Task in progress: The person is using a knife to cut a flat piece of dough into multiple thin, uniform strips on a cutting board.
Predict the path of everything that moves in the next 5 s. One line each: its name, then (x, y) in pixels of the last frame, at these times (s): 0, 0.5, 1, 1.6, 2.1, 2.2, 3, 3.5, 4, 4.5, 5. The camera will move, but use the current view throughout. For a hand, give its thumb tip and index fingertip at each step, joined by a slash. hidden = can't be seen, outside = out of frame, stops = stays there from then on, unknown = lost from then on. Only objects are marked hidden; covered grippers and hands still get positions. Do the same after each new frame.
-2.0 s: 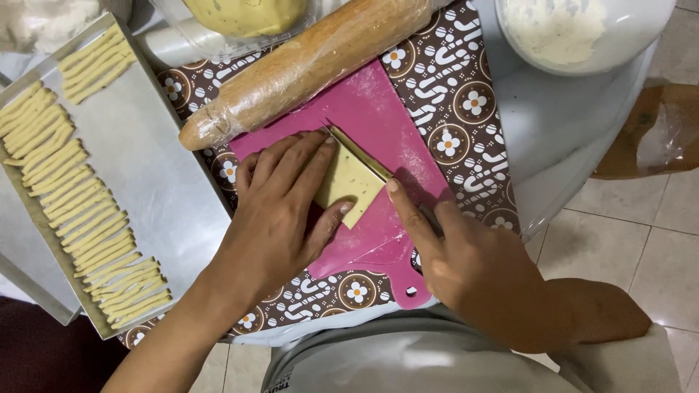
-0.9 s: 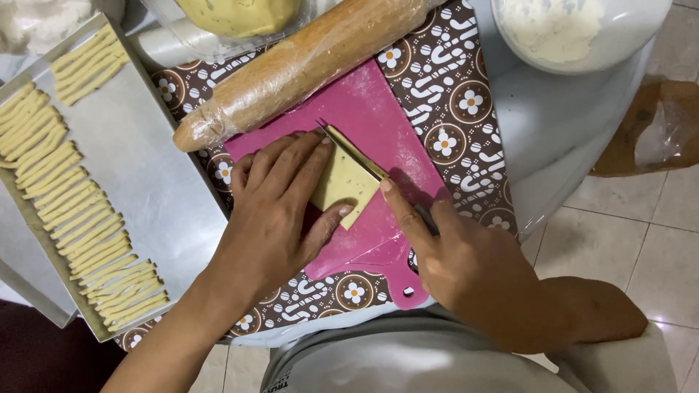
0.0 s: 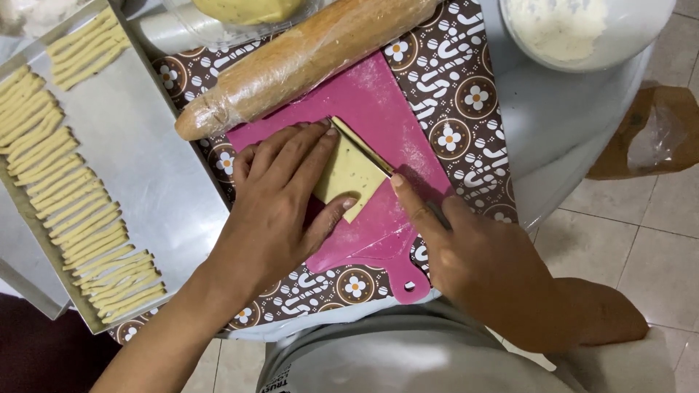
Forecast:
small kitchen knife: (378, 164) (390, 171) (420, 197) (367, 151) (396, 159) (395, 157) (377, 166) (375, 166) (379, 168) (390, 178) (464, 207)
thin dough strip: (364, 143) (364, 143) (364, 143) (359, 140) (363, 125) stops
right hand: (444, 227)/(400, 182) (457, 233)/(413, 187) (481, 256)/(441, 212) (434, 202)/(387, 164) (457, 219)/(417, 170) (453, 217)/(418, 169) (445, 228)/(406, 189) (443, 230)/(397, 187) (445, 230)/(403, 185) (457, 239)/(409, 192) (531, 281)/(492, 232)

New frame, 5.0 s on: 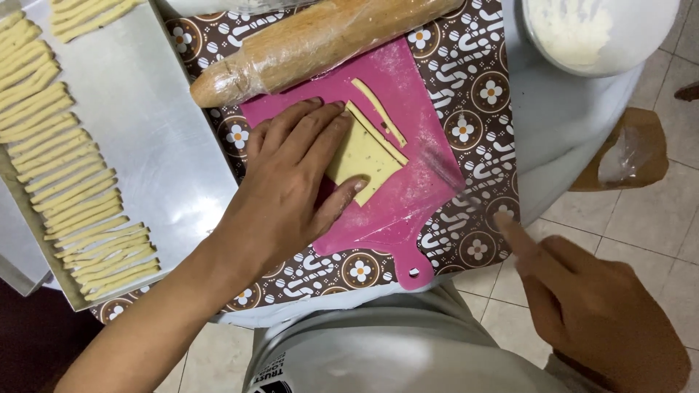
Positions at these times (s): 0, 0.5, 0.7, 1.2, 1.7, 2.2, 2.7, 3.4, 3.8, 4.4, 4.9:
small kitchen knife: (472, 196) (392, 147) (390, 147) (387, 146) (390, 142) (384, 152) (381, 151) (390, 160) (406, 175) (436, 177) (386, 156)
right hand: (532, 270)/(500, 221) (447, 212)/(420, 165) (447, 213)/(418, 164) (438, 217)/(407, 162) (441, 214)/(411, 159) (441, 216)/(408, 174) (427, 223)/(399, 171) (441, 229)/(411, 176) (457, 241)/(424, 190) (488, 243)/(457, 192) (446, 223)/(424, 193)

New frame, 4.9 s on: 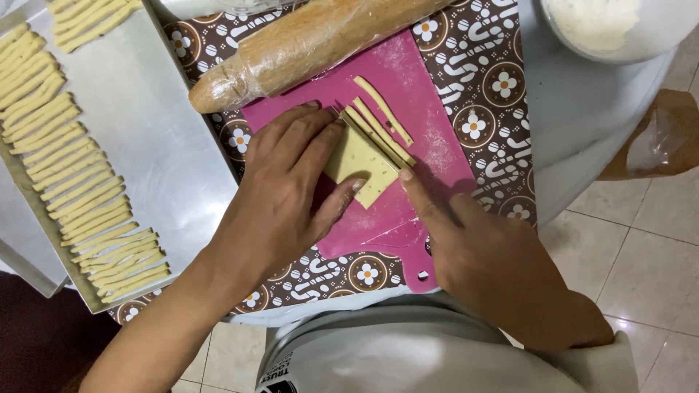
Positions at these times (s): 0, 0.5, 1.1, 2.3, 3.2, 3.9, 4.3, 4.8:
small kitchen knife: (390, 158) (384, 159) (389, 163) (430, 202) (380, 162) (374, 160) (373, 159) (377, 164)
right hand: (454, 227)/(430, 195) (439, 226)/(411, 178) (445, 241)/(409, 182) (491, 271)/(453, 225) (442, 227)/(397, 183) (435, 225)/(391, 180) (431, 231)/(390, 180) (435, 232)/(393, 183)

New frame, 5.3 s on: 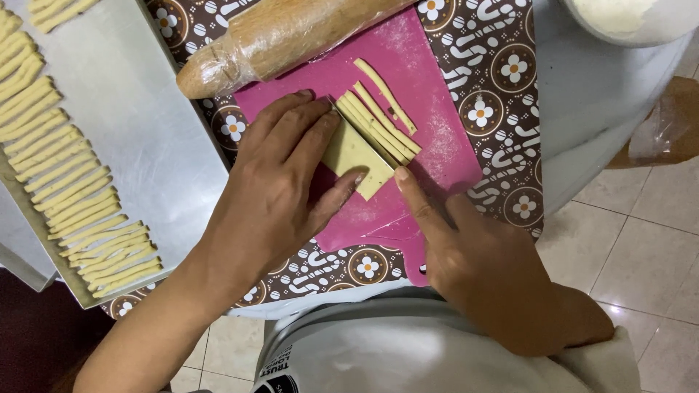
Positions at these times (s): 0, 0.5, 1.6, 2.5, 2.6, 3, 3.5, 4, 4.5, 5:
small kitchen knife: (386, 157) (396, 166) (417, 168) (375, 154) (375, 154) (373, 152) (374, 151) (379, 157) (387, 163) (394, 170)
right hand: (449, 225)/(404, 174) (458, 234)/(414, 180) (468, 232)/(436, 181) (434, 220)/(392, 173) (433, 220)/(391, 174) (430, 222)/(389, 171) (433, 219)/(390, 170) (437, 222)/(396, 175) (445, 228)/(403, 177) (440, 233)/(410, 186)

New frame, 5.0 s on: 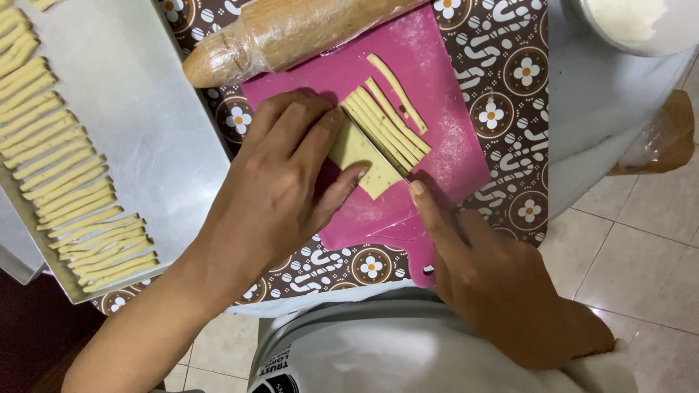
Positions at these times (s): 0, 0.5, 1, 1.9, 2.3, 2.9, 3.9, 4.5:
small kitchen knife: (401, 170) (439, 205) (446, 187) (384, 155) (381, 157) (376, 155) (389, 170) (431, 203)
left hand: (372, 168)/(346, 109) (363, 168)/(337, 116) (360, 171)/(330, 128) (366, 163)/(332, 122) (369, 164)/(336, 118) (372, 176)/(335, 110) (376, 180)/(334, 105) (369, 177)/(329, 115)
right hand: (446, 235)/(418, 187) (498, 274)/(461, 229) (506, 260)/(475, 205) (447, 223)/(401, 174) (442, 224)/(399, 176) (426, 231)/(393, 175) (446, 236)/(406, 187) (495, 278)/(457, 229)

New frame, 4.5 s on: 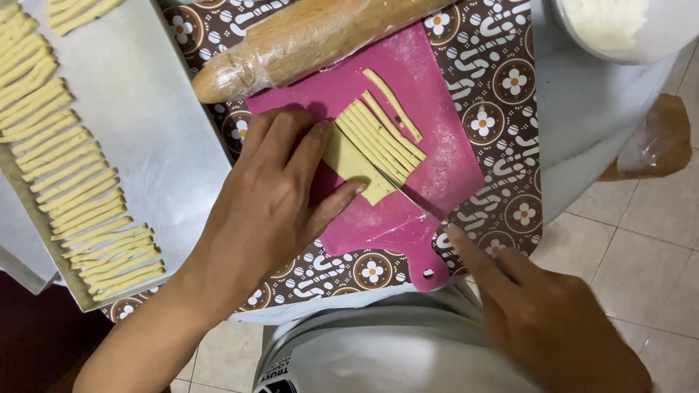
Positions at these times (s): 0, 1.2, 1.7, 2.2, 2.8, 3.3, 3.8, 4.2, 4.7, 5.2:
small kitchen knife: (428, 209) (376, 170) (372, 169) (369, 167) (376, 175) (379, 177) (385, 182) (409, 204) (411, 192) (371, 169)
left hand: (367, 184)/(328, 127) (365, 179)/(327, 125) (365, 179)/(324, 127) (363, 180)/(325, 132) (362, 181)/(325, 134) (362, 181)/(324, 129) (362, 179)/(324, 128) (362, 183)/(321, 147) (351, 181)/(317, 140) (354, 182)/(322, 138)
right hand: (493, 281)/(454, 233) (429, 232)/(392, 188) (432, 232)/(388, 187) (426, 234)/(384, 182) (428, 236)/(392, 191) (424, 236)/(395, 190) (415, 246)/(401, 197) (442, 268)/(428, 222) (459, 254)/(425, 209) (418, 232)/(388, 185)

